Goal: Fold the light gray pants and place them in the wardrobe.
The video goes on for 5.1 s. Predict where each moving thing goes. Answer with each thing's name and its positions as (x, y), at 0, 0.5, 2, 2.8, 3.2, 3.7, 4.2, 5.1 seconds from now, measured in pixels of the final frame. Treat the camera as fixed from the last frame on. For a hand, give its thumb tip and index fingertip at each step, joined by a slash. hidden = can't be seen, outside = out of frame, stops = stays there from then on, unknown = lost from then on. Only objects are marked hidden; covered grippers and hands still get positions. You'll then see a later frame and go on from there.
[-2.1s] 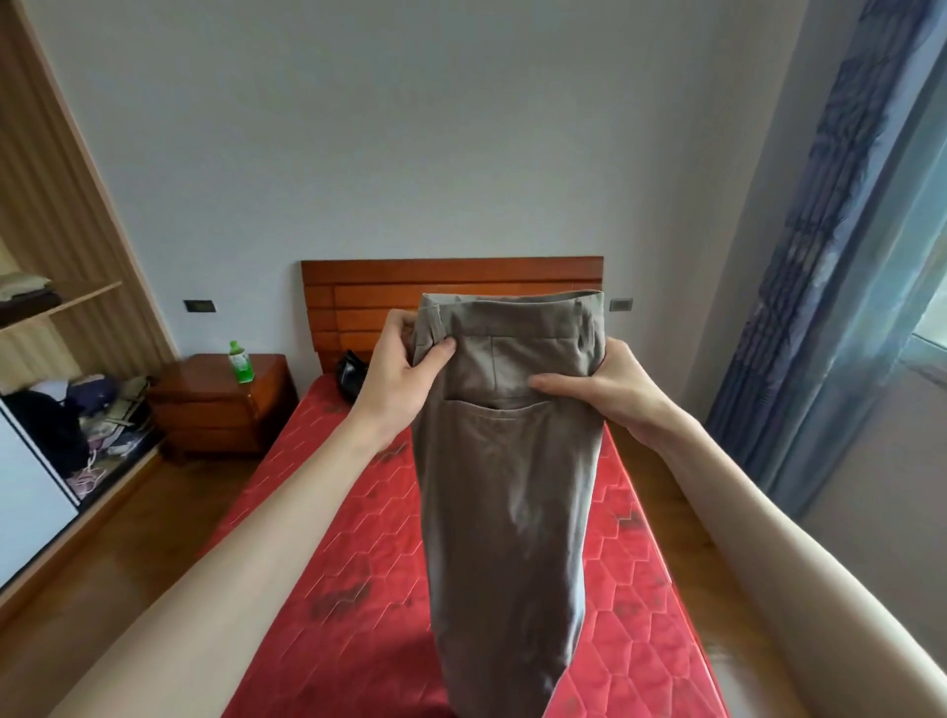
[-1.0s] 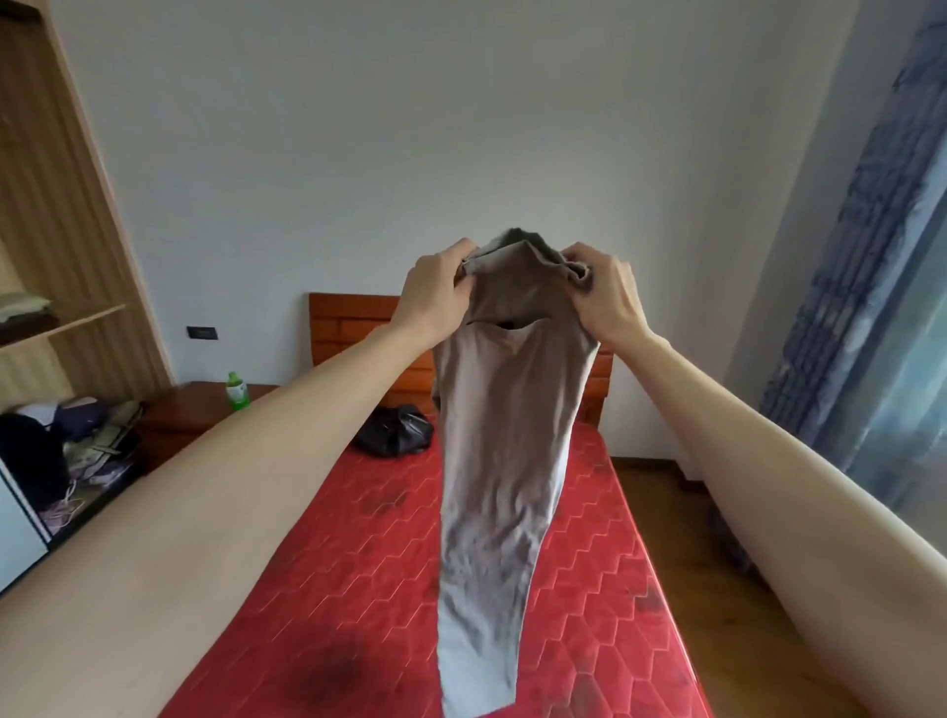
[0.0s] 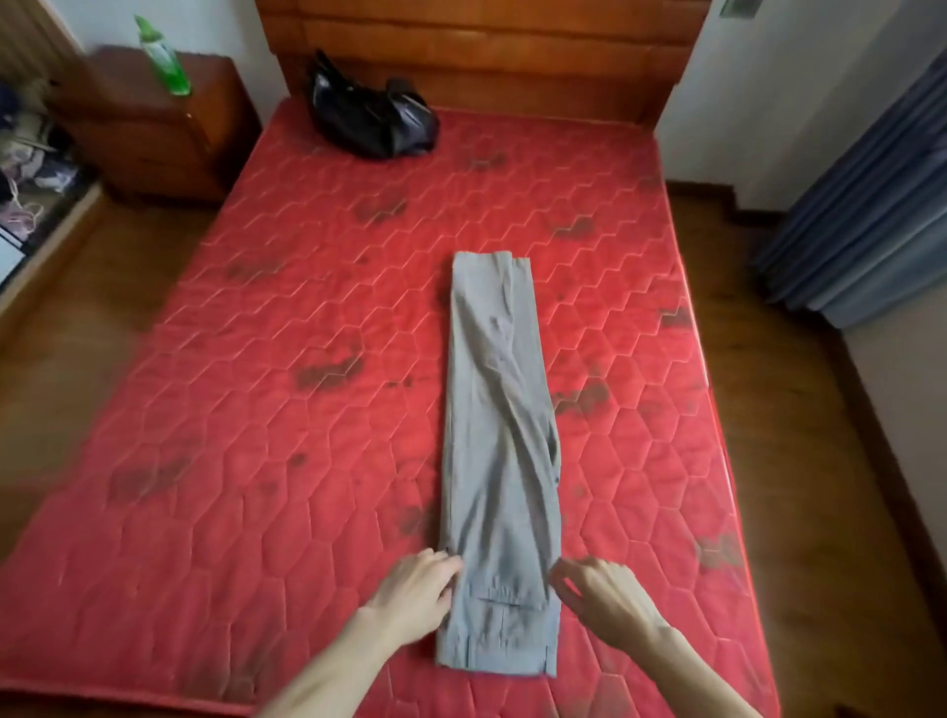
light gray pants: (500, 459) (499, 472) (499, 477) stops
left hand: (448, 579)/(456, 575) (483, 583)/(484, 553) (435, 599)/(467, 579) (442, 611)/(463, 567) (461, 590)/(437, 614) (451, 568)/(433, 603) (492, 606)/(488, 560) (413, 600)/(460, 557)
right hand: (550, 573)/(560, 579) (512, 567)/(508, 546) (558, 638)/(534, 595) (532, 595)/(526, 573) (544, 606)/(560, 613) (551, 572)/(557, 603) (517, 590)/(527, 551) (562, 591)/(530, 551)

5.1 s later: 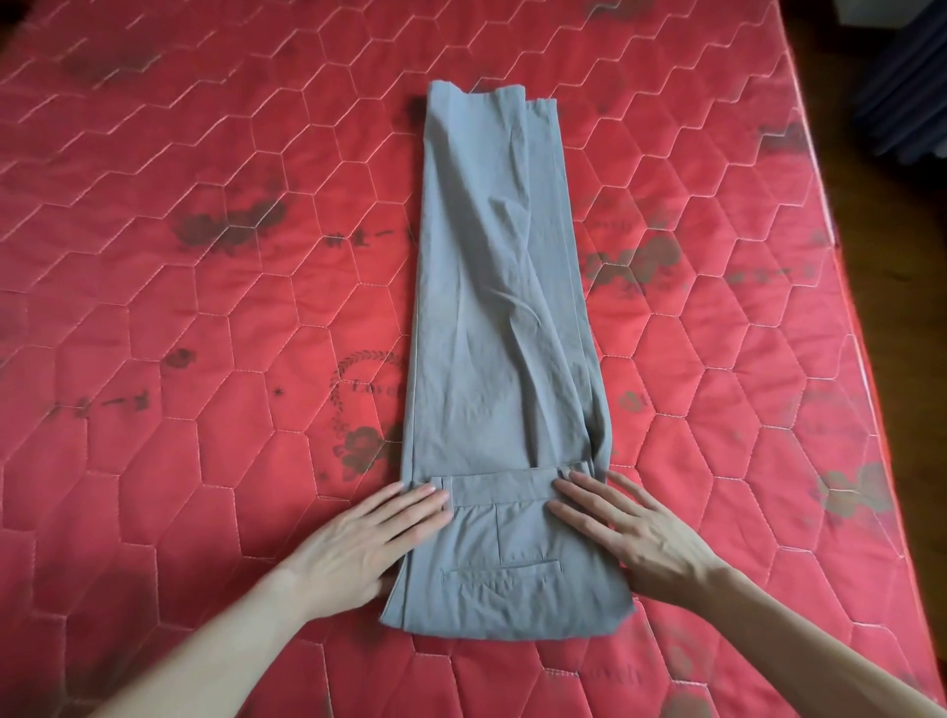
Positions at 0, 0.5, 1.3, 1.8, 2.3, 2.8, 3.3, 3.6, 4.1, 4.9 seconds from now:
light gray pants: (503, 378) (502, 378) (499, 378) (496, 367) (503, 379) (500, 408) (495, 448) (493, 450) (490, 440) (494, 439)
left hand: (366, 566)/(442, 500) (430, 554)/(422, 548) (415, 475)/(400, 455) (484, 529)/(484, 463) (358, 505)/(438, 472) (427, 556)/(441, 470) (417, 462)/(428, 462) (424, 478)/(407, 490) (478, 508)/(473, 449) (359, 502)/(425, 456)
right hand: (608, 549)/(557, 490) (587, 565)/(570, 509) (589, 482)/(604, 499) (558, 470)/(584, 420) (630, 524)/(588, 465) (620, 551)/(595, 491) (615, 484)/(621, 535) (583, 493)/(577, 505) (497, 488)/(508, 439) (629, 501)/(583, 450)

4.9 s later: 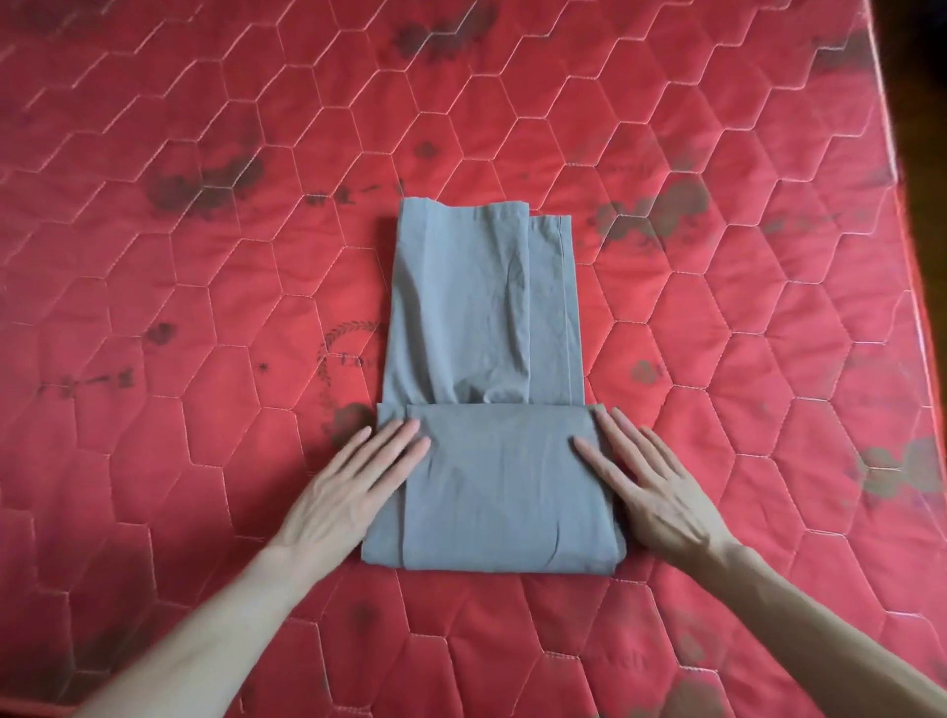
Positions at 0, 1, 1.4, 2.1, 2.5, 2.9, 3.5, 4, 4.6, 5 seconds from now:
light gray pants: (491, 415) (483, 382) (484, 352) (484, 347) (481, 364) (467, 386) (473, 316) (476, 312) (455, 271) (160, 141)
left hand: (348, 483)/(417, 434) (381, 419)/(389, 412) (393, 379)/(380, 392) (369, 417)/(435, 357) (387, 434)/(426, 379) (365, 397)/(373, 383) (393, 316)/(370, 334) (402, 319)/(384, 331) (337, 307)/(325, 262) outside
right hand: (641, 479)/(589, 426) (592, 409)/(581, 390) (558, 365)/(574, 383) (558, 445)/(553, 345) (589, 422)/(572, 371) (565, 390)/(579, 348) (533, 301)/(562, 330) (528, 308)/(554, 330) (546, 297)/(563, 282) unknown

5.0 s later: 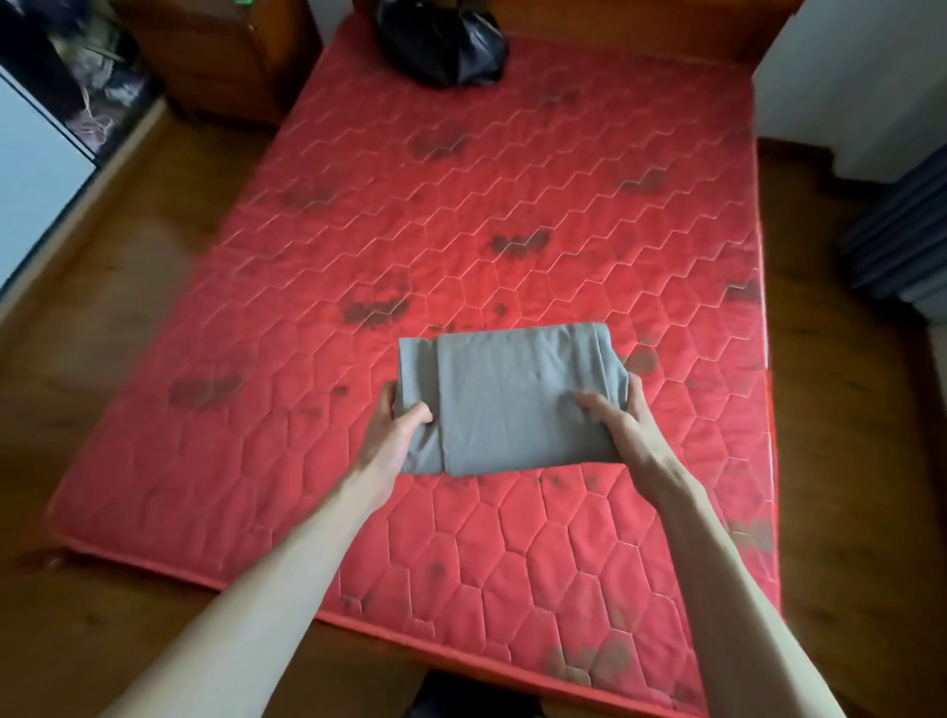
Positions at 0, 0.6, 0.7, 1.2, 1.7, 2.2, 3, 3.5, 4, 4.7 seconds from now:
light gray pants: (512, 400) (391, 410) (310, 435) outside outside outside outside outside outside outside
left hand: (430, 415)/(429, 392) (155, 441)/(197, 412) (16, 489)/(60, 439) outside unknown
right hand: (572, 388)/(596, 364) (585, 328)/(537, 292) (514, 328)/(468, 273) outside outside outside outside outside outside outside

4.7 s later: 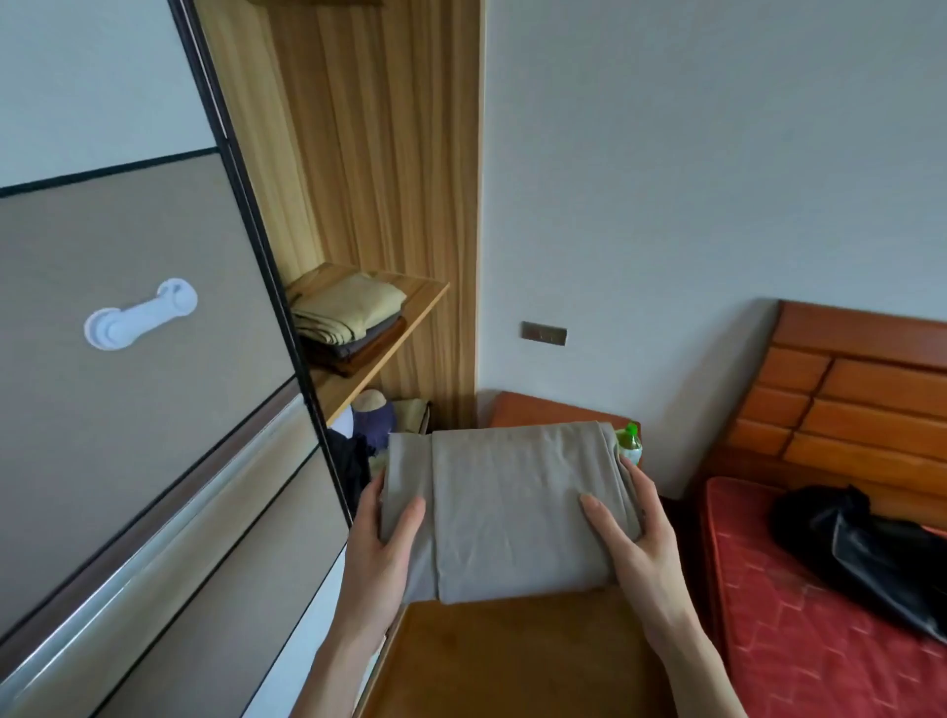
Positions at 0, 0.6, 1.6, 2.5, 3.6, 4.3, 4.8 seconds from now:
light gray pants: (507, 511) (457, 348) (362, 254) (358, 282) (364, 270) (387, 248) (387, 248)
sliding wardrobe door with white latch: (133, 400) (133, 400) (133, 400) (133, 400) (133, 400) outside outside
left hand: (423, 495)/(396, 468) (395, 342)/(378, 331) (321, 265)/(293, 268) (314, 297)/(285, 305) (350, 294)/(322, 290) (297, 303)/(254, 261) (332, 292)/(303, 250)
right hand: (585, 500)/(611, 453) (504, 332)/(520, 313) (381, 245)/(383, 239) (376, 263)/(382, 262) (365, 278)/(354, 271) (340, 288)/(321, 272) (362, 263)/(344, 246)

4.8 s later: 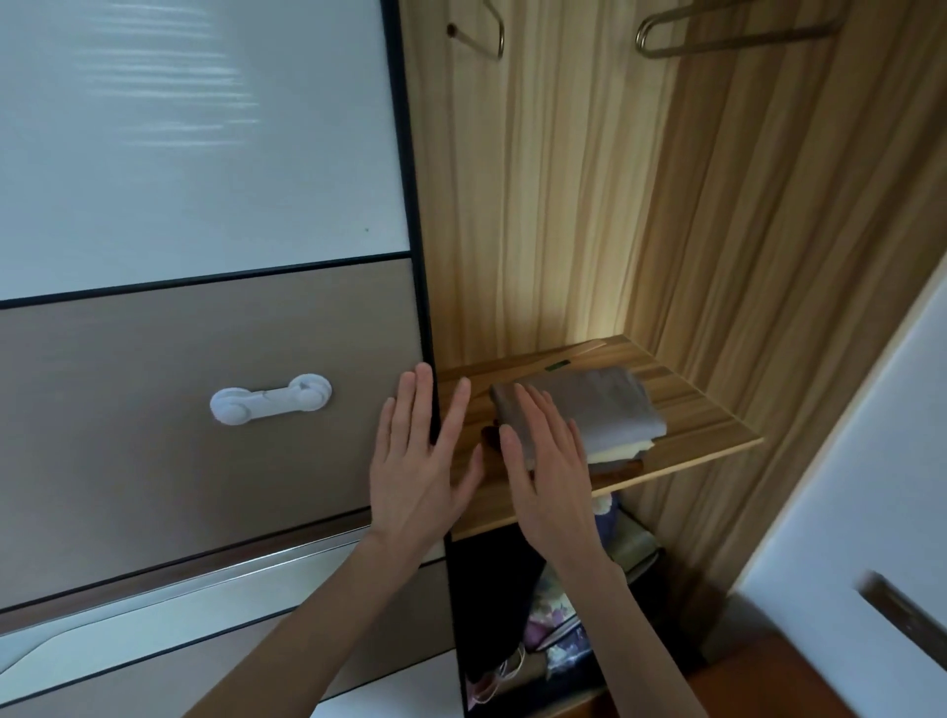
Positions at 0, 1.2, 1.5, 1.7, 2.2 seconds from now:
sliding wardrobe door with white latch: (200, 392) (422, 383) (468, 373) (516, 362) (552, 352)
left hand: (472, 437)/(451, 379) (472, 450)/(464, 392) (470, 450)/(461, 393) (484, 448)/(473, 390) (463, 454)/(448, 398)
right hand: (511, 428)/(520, 386) (529, 427)/(548, 368) (568, 414)/(600, 358) (573, 422)/(603, 366) (585, 424)/(621, 367)

